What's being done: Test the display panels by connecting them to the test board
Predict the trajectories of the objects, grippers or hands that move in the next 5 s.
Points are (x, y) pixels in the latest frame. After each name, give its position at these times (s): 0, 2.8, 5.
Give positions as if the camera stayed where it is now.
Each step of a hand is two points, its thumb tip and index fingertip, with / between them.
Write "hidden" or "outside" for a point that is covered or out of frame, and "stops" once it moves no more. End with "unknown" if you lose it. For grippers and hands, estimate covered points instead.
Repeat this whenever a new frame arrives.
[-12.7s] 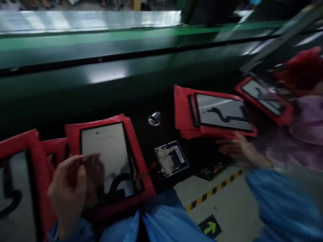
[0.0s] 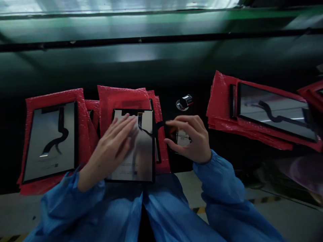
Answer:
display panel with black flex cable: (131, 145) (127, 135) (48, 141)
orange test flex cable: (161, 124) (159, 129) (151, 131)
left hand: (129, 138)/(138, 118) (130, 168)/(144, 159) (102, 138)/(113, 121)
right hand: (164, 138)/(165, 124) (155, 142)/(152, 146) (160, 138)/(156, 130)

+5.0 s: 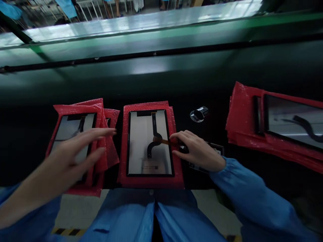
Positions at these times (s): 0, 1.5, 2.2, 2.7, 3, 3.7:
display panel with black flex cable: (149, 143) (129, 150) (145, 144) (143, 147) (145, 144) (147, 141)
orange test flex cable: (164, 141) (201, 139) (188, 146) (176, 155) (173, 158) (176, 160)
left hand: (121, 149)/(131, 132) (126, 176)/(129, 195) (146, 172)/(161, 180) (141, 129)/(143, 149) (149, 146)/(149, 171) (171, 157)/(171, 161)
right hand: (174, 150)/(170, 141) (204, 135)/(197, 137) (185, 149)/(181, 153) (174, 156)/(172, 161) (174, 155)/(171, 163) (177, 156)/(177, 166)

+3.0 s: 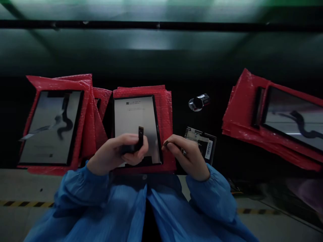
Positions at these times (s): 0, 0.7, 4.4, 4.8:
orange test flex cable: (166, 145) (170, 147) (177, 131) (177, 131)
left hand: (142, 131)/(140, 158) (164, 144)/(164, 148) unknown
right hand: (167, 142)/(164, 150) (171, 144)/(170, 154) (209, 137)/(204, 135) (208, 136)/(203, 134)

